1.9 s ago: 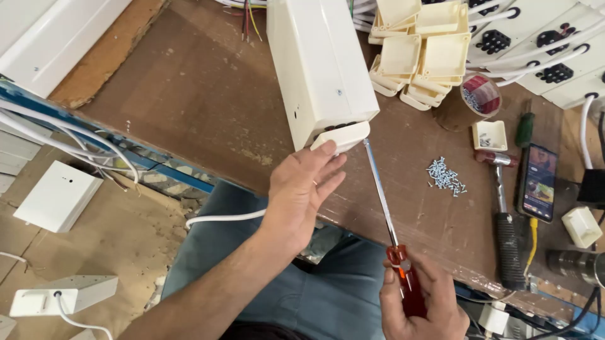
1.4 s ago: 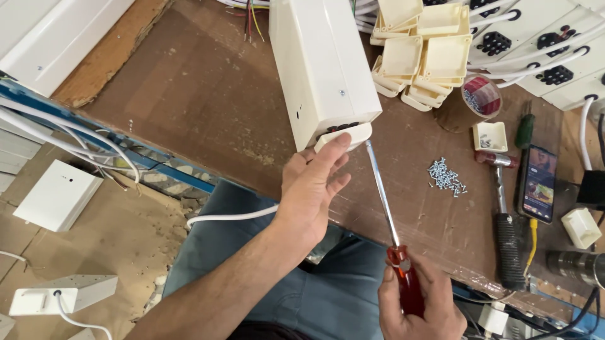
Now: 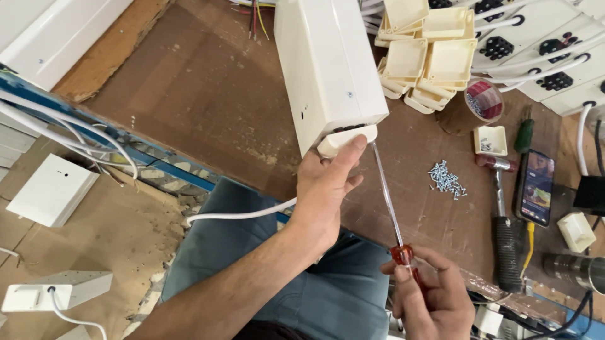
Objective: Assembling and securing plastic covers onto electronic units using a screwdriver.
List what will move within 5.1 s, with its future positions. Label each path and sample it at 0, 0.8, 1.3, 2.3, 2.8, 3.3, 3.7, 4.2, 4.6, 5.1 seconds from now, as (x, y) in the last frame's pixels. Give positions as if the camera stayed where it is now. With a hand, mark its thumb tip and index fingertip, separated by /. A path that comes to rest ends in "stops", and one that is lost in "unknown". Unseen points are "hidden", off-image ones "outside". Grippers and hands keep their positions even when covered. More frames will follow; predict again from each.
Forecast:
red-handled screwdriver: (401, 246) (394, 256) (389, 253) (389, 253) (393, 248) (390, 255) (386, 251) (386, 253) stops
left hand: (359, 144)/(347, 132) (389, 204)/(400, 210) (386, 200)/(396, 206) (384, 195)/(394, 203) (384, 189)/(394, 196) (385, 196)/(394, 200) (382, 189)/(392, 197) (382, 191)/(392, 199) (381, 190)/(389, 197) (381, 197)/(392, 199)
right hand: (403, 272)/(411, 251) (380, 306)/(417, 285) (415, 313)/(383, 303) (406, 307)/(384, 306) unknown

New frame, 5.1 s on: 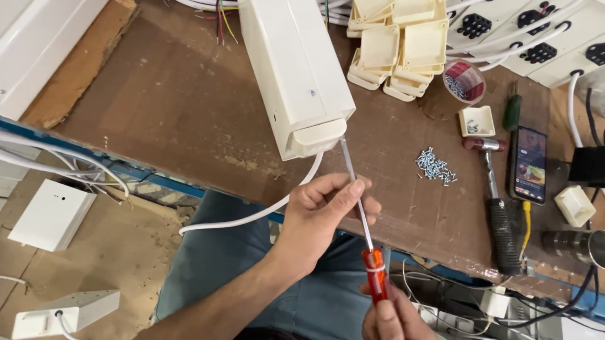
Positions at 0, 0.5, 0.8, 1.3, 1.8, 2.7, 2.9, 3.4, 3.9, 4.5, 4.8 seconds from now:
red-handled screwdriver: (371, 247) (411, 259) (408, 257) (366, 273) (359, 283) (359, 279) (360, 280) (350, 278) (347, 260) (354, 262) (357, 260)
small silver screw: hidden hidden (423, 179) (356, 171) (344, 177) (339, 173) (337, 174) (320, 166) (316, 155) (321, 161) (323, 159)
left hand: (356, 189)/(369, 189) (378, 223)/(375, 199) (371, 220)/(367, 200) (343, 183)/(359, 185) (333, 180)/(349, 183) (325, 175)/(341, 176) (323, 175)/(341, 176) (300, 144)/(324, 144) (289, 136)/(323, 142) (289, 146)/(318, 142) (292, 152)/(319, 147)
right hand: (386, 304)/(371, 289) (406, 280)/(408, 260) (404, 277)/(400, 260) (364, 305)/(368, 280) (357, 318)/(362, 285) (358, 309)/(360, 283) (368, 304)/(353, 285) (352, 304)/(354, 279) (348, 289)/(349, 263) (355, 288)/(358, 262) (362, 289)/(361, 264)

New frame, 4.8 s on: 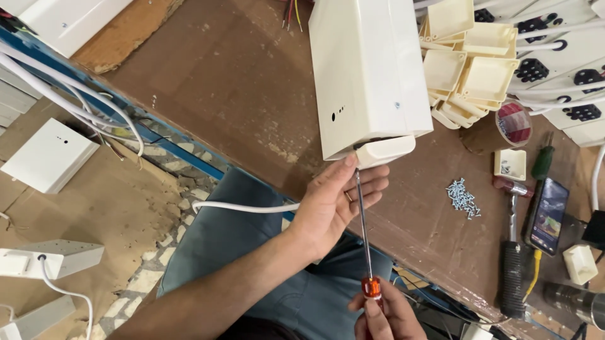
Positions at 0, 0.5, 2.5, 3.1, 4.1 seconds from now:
red-handled screwdriver: (370, 275) (382, 272) (367, 261) (347, 266) (345, 268)
cream plastic cover: (386, 151) (381, 149) (368, 146) stops
small silver screw: (356, 168) hidden hidden (324, 158) (326, 161)
left hand: (348, 158)/(371, 158) (352, 168)/(370, 162) (353, 186)/(366, 193) (357, 186)/(368, 195) (359, 186)/(369, 194)
right hand: (370, 305)/(371, 280) (379, 295)/(387, 275) unknown

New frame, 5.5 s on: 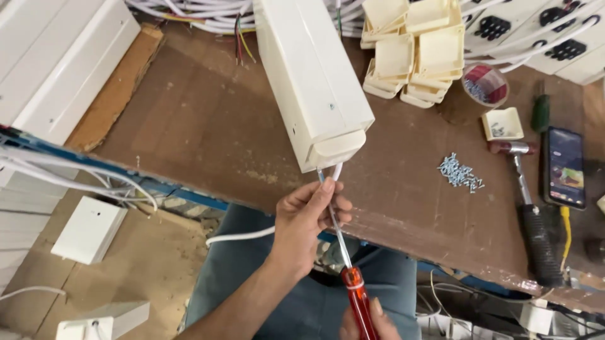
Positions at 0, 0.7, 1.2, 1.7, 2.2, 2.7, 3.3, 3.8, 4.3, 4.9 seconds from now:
red-handled screwdriver: (349, 266) (354, 261) (355, 263) (357, 259) (351, 264) (346, 264) (394, 267) (401, 263) (401, 257) (392, 252)
left hand: (327, 182)/(341, 186) (331, 181)/(344, 183) (326, 178)/(340, 181) (326, 180)/(340, 182) (324, 177)/(338, 180) (321, 183)/(335, 185) (370, 176)/(388, 182) (372, 173)/(391, 180) (367, 167)/(384, 173) (364, 168)/(381, 175)
right hand: (377, 303)/(364, 312) (354, 304)/(366, 291) (369, 302)/(363, 307) (390, 299)/(368, 304) (383, 298)/(359, 294) (361, 308)/(359, 302) (404, 314)/(405, 295) (412, 310)/(414, 292) (409, 300)/(423, 281) (429, 296)/(382, 300)

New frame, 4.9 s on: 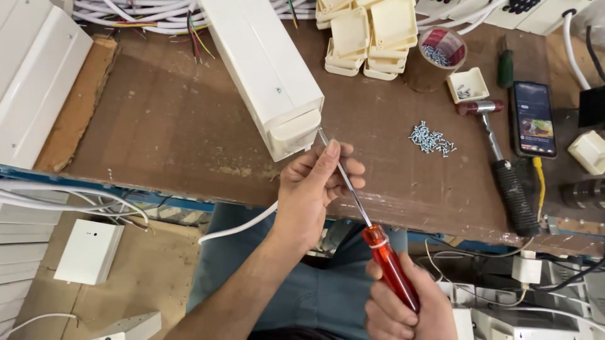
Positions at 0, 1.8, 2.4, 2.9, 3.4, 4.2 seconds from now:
red-handled screwdriver: (370, 226) (382, 230) (378, 230) (377, 232) (380, 229) (375, 228)
right hand: (411, 262)/(369, 274) (420, 271)/(401, 289) (409, 279)/(389, 293) (392, 268)/(394, 251) (416, 258)/(386, 277) (378, 266)/(403, 246)

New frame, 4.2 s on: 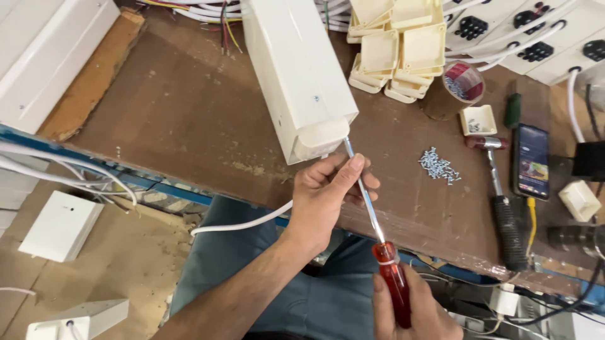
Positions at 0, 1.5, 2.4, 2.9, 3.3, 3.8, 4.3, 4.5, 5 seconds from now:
red-handled screwdriver: (382, 242) (351, 266) (338, 257) (346, 252) (342, 250) (337, 252) (338, 250) stops
left hand: (356, 161)/(368, 165) (328, 193)/(344, 199) (312, 185)/(330, 189) (310, 177)/(333, 182) (311, 178)/(327, 182) (312, 175)/(327, 181) stops
right hand: (379, 280)/(405, 262) (352, 301)/(359, 293) (339, 296)/(350, 281) (351, 280)/(368, 260) (340, 281)/(360, 260) (364, 272)/(338, 289) (336, 292)/(361, 259) (351, 287)/(371, 259) (344, 284)/(360, 259)

